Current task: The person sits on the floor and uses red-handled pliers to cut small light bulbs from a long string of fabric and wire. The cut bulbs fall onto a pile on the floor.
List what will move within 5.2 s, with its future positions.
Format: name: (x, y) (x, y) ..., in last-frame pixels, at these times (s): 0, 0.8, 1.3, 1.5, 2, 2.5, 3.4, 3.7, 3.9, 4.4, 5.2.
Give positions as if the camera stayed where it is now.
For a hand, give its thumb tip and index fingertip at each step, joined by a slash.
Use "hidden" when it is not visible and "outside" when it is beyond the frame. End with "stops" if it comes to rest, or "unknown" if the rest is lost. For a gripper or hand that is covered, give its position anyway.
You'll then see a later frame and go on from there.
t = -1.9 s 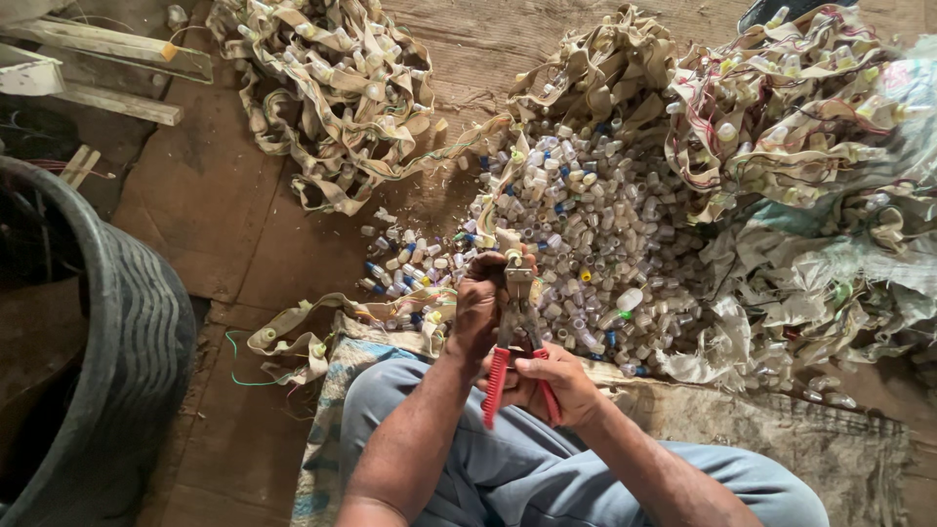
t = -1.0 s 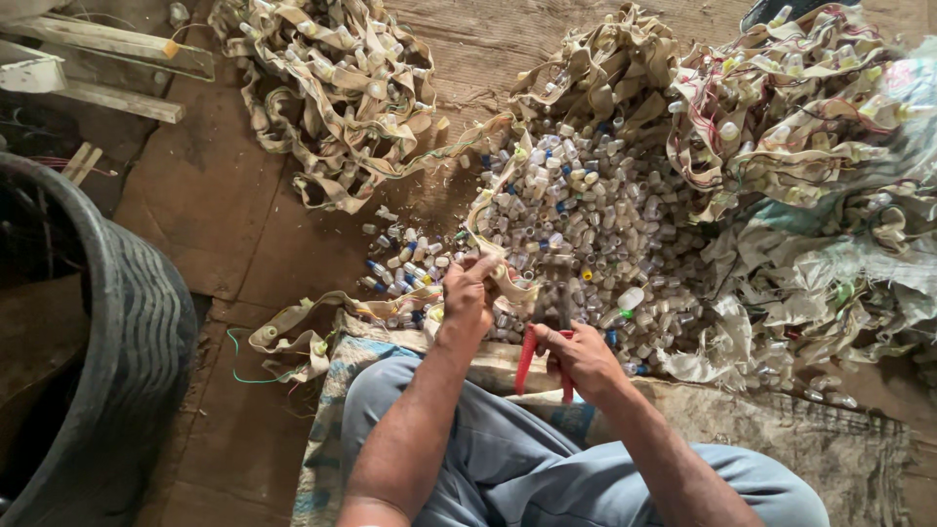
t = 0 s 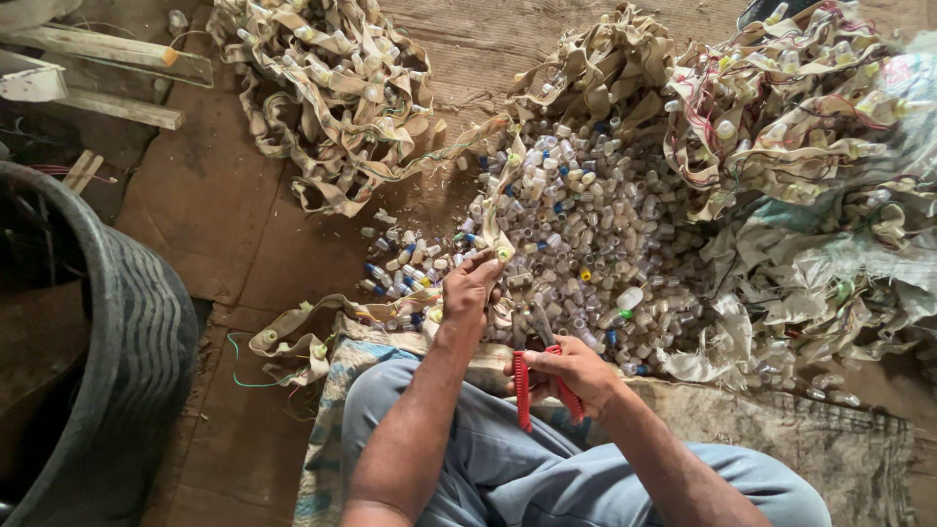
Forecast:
red-handled pliers: (543, 360) (531, 341) (527, 339) (526, 344) (523, 346) (530, 320) (539, 310) (537, 306) (531, 307) (525, 332) (519, 337)
left hand: (496, 259)/(497, 250) (498, 263)/(500, 252) (501, 267)/(505, 256) (503, 267)/(506, 257) (498, 269)/(500, 258) (504, 268)/(507, 256) (493, 267)/(495, 281) (487, 256)/(495, 263) (486, 252)/(494, 260) (493, 255)/(502, 268) (483, 254)/(492, 252)
right hand: (530, 353)/(513, 359) (532, 348)/(520, 356) (526, 355)/(519, 362) (533, 357)/(522, 367) (522, 344)/(506, 358) (515, 336)/(518, 352) (550, 321)/(558, 313) (556, 308)/(560, 304) (535, 318)/(542, 301) (528, 352)/(517, 345) (517, 362)/(514, 357)

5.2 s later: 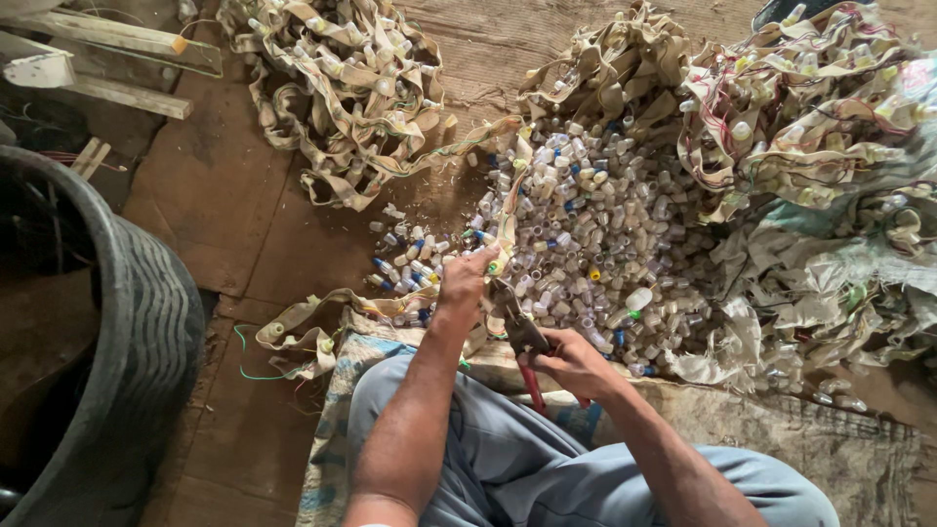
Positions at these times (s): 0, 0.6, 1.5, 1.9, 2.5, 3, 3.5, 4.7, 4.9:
red-handled pliers: (526, 335) (532, 332) (543, 312) (564, 319) (590, 321) (613, 305) (607, 295) (561, 307) (557, 310)
long beige fabric light string: (501, 255) (507, 255) (500, 248) (501, 262) (542, 291) (562, 300) (559, 288) (502, 249) (500, 251)
left hand: (491, 252)/(500, 249) (509, 258)/(500, 284) (486, 245)/(499, 252) (491, 252)/(502, 259) (520, 313)/(533, 306) (524, 323)/(536, 318) (574, 339)/(583, 304) (517, 267)/(520, 249) (520, 268)/(523, 251)
right hand: (524, 361)/(520, 356) (535, 357)/(528, 348) (535, 329)/(546, 330) (551, 324)/(549, 328) (581, 321)/(570, 304) (590, 301)/(592, 302) (586, 316)/(593, 299) (556, 339)/(555, 318) (553, 339)/(554, 313)

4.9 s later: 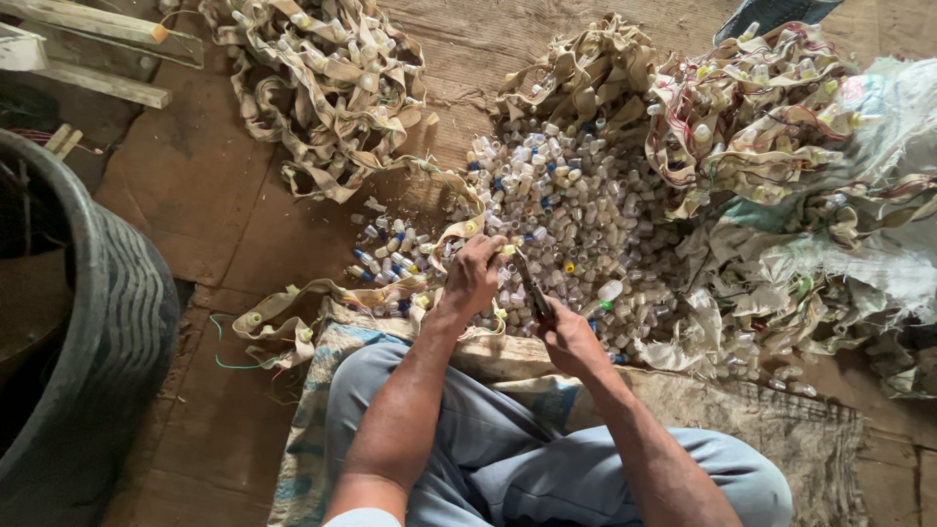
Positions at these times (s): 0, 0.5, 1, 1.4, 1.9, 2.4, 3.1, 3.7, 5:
red-handled pliers: (537, 297) (539, 297) (557, 295) (553, 304) (544, 306) (526, 324) (547, 291) (536, 287) (544, 276)
long beige fabric light string: (483, 239) (483, 241) (483, 246) (490, 261) (458, 268) (463, 271) (482, 236) (494, 237) (491, 247)
left hand: (502, 255)/(505, 239) (504, 260)/(506, 248) (508, 264)/(509, 249) (506, 276)/(507, 264) (465, 260)/(454, 270) (502, 298)/(471, 290) (480, 253)/(480, 254) (494, 238)/(493, 242) (490, 259)/(491, 258)
right hand: (533, 325)/(534, 301) (554, 326)/(538, 295) (542, 290)/(538, 308) (536, 305)/(537, 318) (532, 311)/(532, 316) (514, 309)/(510, 316) (535, 317)/(523, 289) (551, 325)/(541, 271) (575, 301)/(559, 260)

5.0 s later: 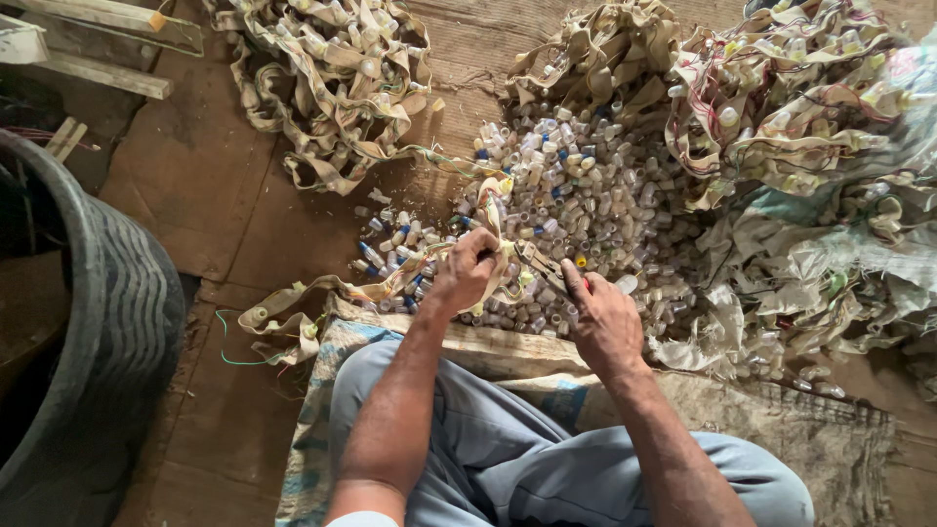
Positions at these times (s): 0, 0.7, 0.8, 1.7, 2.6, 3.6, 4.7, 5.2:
red-handled pliers: (553, 274) (551, 285) (544, 284) (547, 300) (591, 269) (552, 292) (535, 283) (538, 279)
long beige fabric light string: (498, 243) (500, 244) (501, 243) (507, 242) (531, 244) (485, 232) stops
left hand: (497, 256)/(498, 255) (496, 260)/(497, 259) (501, 259)/(502, 258) (502, 252)/(506, 255) (553, 278)/(529, 228) (498, 234)/(466, 202) (496, 233)/(466, 198) (497, 237)/(473, 199)
right hand: (586, 300)/(570, 257) (546, 300)/(559, 304) (534, 302)/(536, 303) (535, 304)/(529, 303) (565, 277)/(574, 266) (555, 300)/(543, 302) (553, 320)/(547, 307) (548, 310)/(560, 281)

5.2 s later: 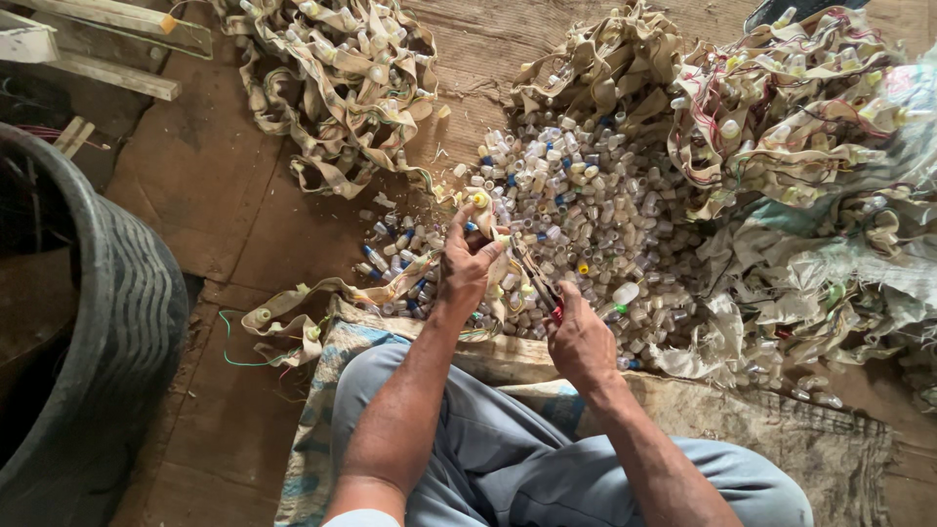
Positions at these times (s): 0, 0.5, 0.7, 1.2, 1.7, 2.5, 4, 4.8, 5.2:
red-handled pliers: (540, 285) (536, 289) (529, 296) (530, 291) (535, 289) (556, 293) (594, 280) (527, 304) (528, 298)
long beige fabric light string: (490, 234) (492, 234) (487, 234) (491, 235) (493, 235) (484, 234) (518, 257) (479, 230) (482, 230)
left hand: (500, 243)/(477, 205) (498, 243)/(478, 207) (495, 242)/(478, 206) (498, 247)/(478, 206) (498, 250)/(479, 206) (482, 242)/(477, 229) (546, 285)/(547, 280) (494, 237)/(490, 231) (501, 243)/(499, 237)
right hand: (550, 317)/(562, 288) (532, 312)/(529, 320) (518, 323)/(528, 339) (533, 323)/(536, 307) (539, 323)/(541, 295) (547, 303)/(543, 306) (572, 272)/(575, 273) (534, 329)/(525, 310) (534, 323)/(526, 288)

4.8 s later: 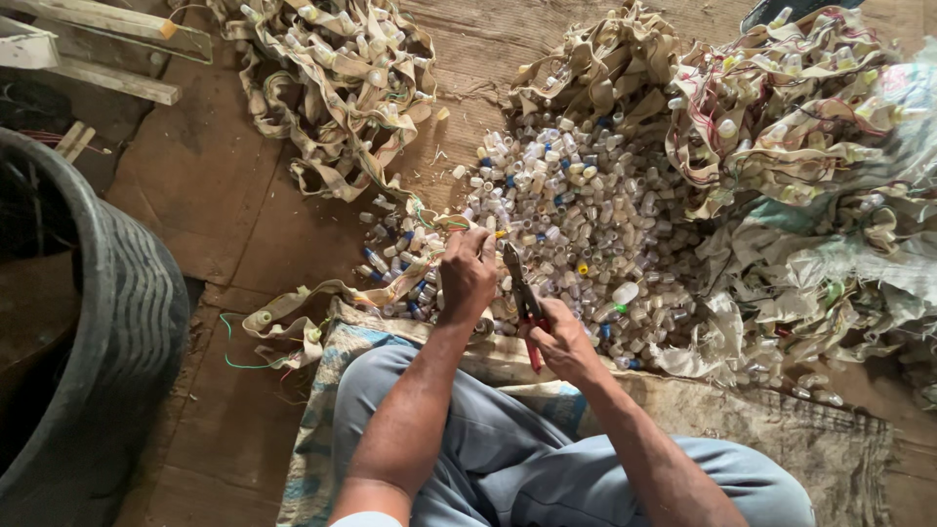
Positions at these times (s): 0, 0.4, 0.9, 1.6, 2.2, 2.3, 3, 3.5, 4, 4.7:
red-handled pliers: (526, 305) (527, 299) (532, 292) (557, 299) (547, 299) (553, 303) (587, 282) (586, 267) (575, 277) (523, 316)
long beige fabric light string: (477, 231) (480, 232) (482, 232) (480, 241) (480, 235) (485, 234) (531, 266) (516, 263) (491, 250) (471, 238)
left hand: (492, 238)/(488, 232) (499, 244)/(497, 238) (502, 246)/(500, 243) (497, 245)/(488, 246) (481, 241)/(481, 236) (488, 246)/(490, 242) (541, 306)/(531, 295) (538, 279)/(537, 275) (514, 263)/(517, 263) (489, 249)/(486, 244)
right hand: (533, 330)/(524, 311) (533, 324)/(525, 289) (518, 316)/(525, 304) (542, 293)/(543, 309) (542, 323)/(524, 300) (550, 324)/(531, 298) (565, 276)/(576, 280) (557, 277)/(573, 265) (558, 283)/(565, 272) (519, 335)/(510, 311)

